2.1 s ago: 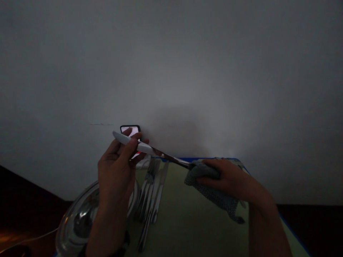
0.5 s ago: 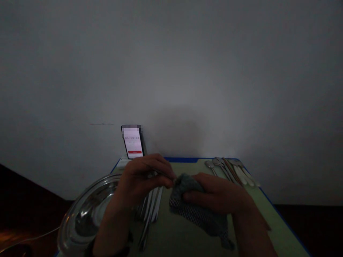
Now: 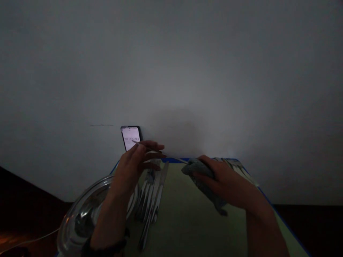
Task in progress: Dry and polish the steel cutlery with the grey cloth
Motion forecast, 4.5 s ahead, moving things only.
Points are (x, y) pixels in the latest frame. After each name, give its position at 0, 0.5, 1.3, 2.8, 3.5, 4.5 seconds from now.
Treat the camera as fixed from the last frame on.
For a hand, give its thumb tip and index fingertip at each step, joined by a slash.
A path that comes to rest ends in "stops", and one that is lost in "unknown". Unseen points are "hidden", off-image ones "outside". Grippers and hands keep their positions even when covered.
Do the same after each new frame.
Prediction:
steel table knife: (167, 156) (173, 170) (172, 178) (149, 158) (140, 148) (204, 176)
grey cloth: (204, 183) (191, 200) (193, 198) (172, 177) (193, 201) (193, 210)
left hand: (149, 146)/(155, 147) (168, 164)/(172, 163) (160, 170)/(159, 172) (140, 151)/(142, 152) (130, 140)/(130, 139) (193, 197)/(188, 198)
right hand: (195, 175)/(193, 172) (182, 184)/(183, 189) (188, 187)/(190, 194) (171, 173)/(171, 178) (186, 197)/(186, 191) (212, 189)/(209, 179)

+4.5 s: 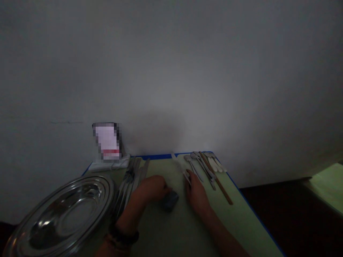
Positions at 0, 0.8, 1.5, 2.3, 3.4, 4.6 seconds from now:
steel table knife: (182, 169) (189, 179) (190, 179) (188, 181) (194, 179) hidden
grey cloth: (169, 200) (164, 186) stops
left hand: (170, 189)/(166, 191) (177, 184)/(174, 174) (189, 177)/(183, 164) (189, 182)/(183, 168) (195, 179)/(188, 165) unknown
right hand: (189, 180)/(187, 171) (200, 174)/(197, 168) (197, 174)/(196, 170) (198, 176)/(198, 174) (203, 176)/(201, 171) (204, 171)/(204, 171)

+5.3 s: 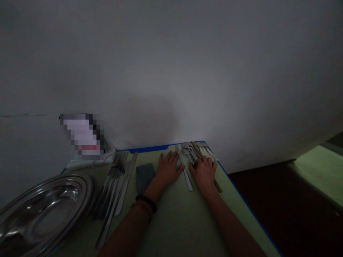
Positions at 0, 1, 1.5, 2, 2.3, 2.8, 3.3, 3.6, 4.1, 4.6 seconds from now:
grey cloth: (145, 178) (145, 178) (137, 188) (141, 186) (151, 178) (162, 167) (159, 171) (159, 174) (152, 178) (153, 174)
steel table knife: (126, 183) (126, 183) (115, 180) (115, 205) (122, 198) (131, 188) (135, 181) (137, 185) (139, 189) (143, 193)
left hand: (185, 166)/(180, 154) (148, 179)/(146, 166) (134, 180)/(132, 174) (137, 183)/(134, 181) (134, 181)/(137, 178) (142, 179)/(145, 175) (144, 178)/(149, 172) (149, 180)/(149, 179) (153, 184)/(152, 184) (156, 188)/(157, 189)
right hand: (192, 163)/(196, 164) (183, 169)/(181, 163) (147, 188)/(148, 170) (145, 193)/(148, 175) (163, 168)/(161, 166) (172, 167)/(172, 162) (173, 165)/(168, 161) (176, 163)/(169, 165) (165, 170)/(159, 165) (165, 168)/(160, 164)

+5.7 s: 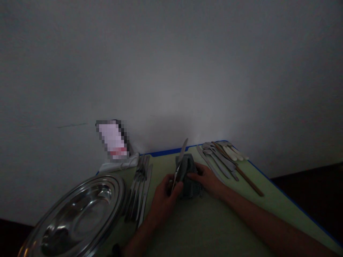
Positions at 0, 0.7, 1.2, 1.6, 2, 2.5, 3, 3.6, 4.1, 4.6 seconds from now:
grey cloth: (188, 176) (187, 169) (191, 169) (192, 174) (192, 171) (190, 172) (188, 173) (182, 163) (177, 161) hidden
steel table knife: (177, 171) (156, 168) (181, 171) (184, 174) (184, 173) (185, 174) (182, 174) (181, 177) (177, 180) (186, 181)
left hand: (182, 182)/(180, 180) (163, 172)/(165, 172) (184, 181)/(185, 190) (186, 184)/(187, 197) (183, 184)/(182, 178) (182, 183)/(180, 178) (183, 184)/(181, 180) (184, 191)/(184, 191) (182, 191)/(185, 191) (188, 212)/(192, 212)
right hand: (187, 175)/(182, 167) (196, 159)/(189, 157) (202, 155)/(189, 159) (192, 171)/(188, 166) (192, 164)/(187, 164) unknown

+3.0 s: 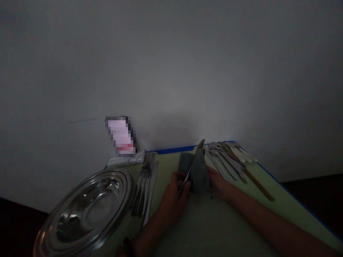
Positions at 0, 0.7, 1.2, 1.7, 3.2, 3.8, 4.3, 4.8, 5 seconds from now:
grey cloth: (195, 171) (189, 161) (184, 159) hidden (183, 165) (182, 165) (186, 163) stops
steel table knife: (189, 173) (187, 176) (183, 179) (192, 179) (183, 173) (183, 174) (192, 183) (191, 181) (188, 179)
left hand: (190, 183)/(187, 178) (190, 190)/(190, 189) (188, 189)/(191, 190) (193, 211)/(198, 211) (195, 192)/(193, 195) (197, 195)/(193, 201) (200, 222)/(193, 225) (200, 218)/(193, 226) (196, 204)/(195, 208)
right hand: (196, 173)/(193, 167) (186, 154)/(187, 159) (182, 151)/(182, 152) unknown

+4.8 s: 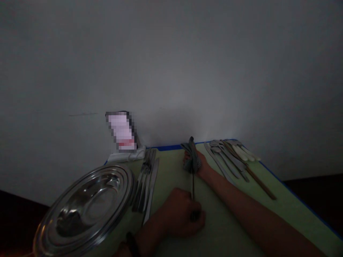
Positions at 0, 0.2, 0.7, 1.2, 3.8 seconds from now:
left hand: (202, 215)/(194, 222) (198, 201)/(197, 206) (196, 195)/(194, 196) (193, 179)/(186, 176) (191, 179)/(188, 182)
right hand: (191, 143)/(190, 152) (188, 145)/(186, 151) (188, 145)/(186, 150) (191, 145)/(190, 151) (188, 145)/(184, 147)

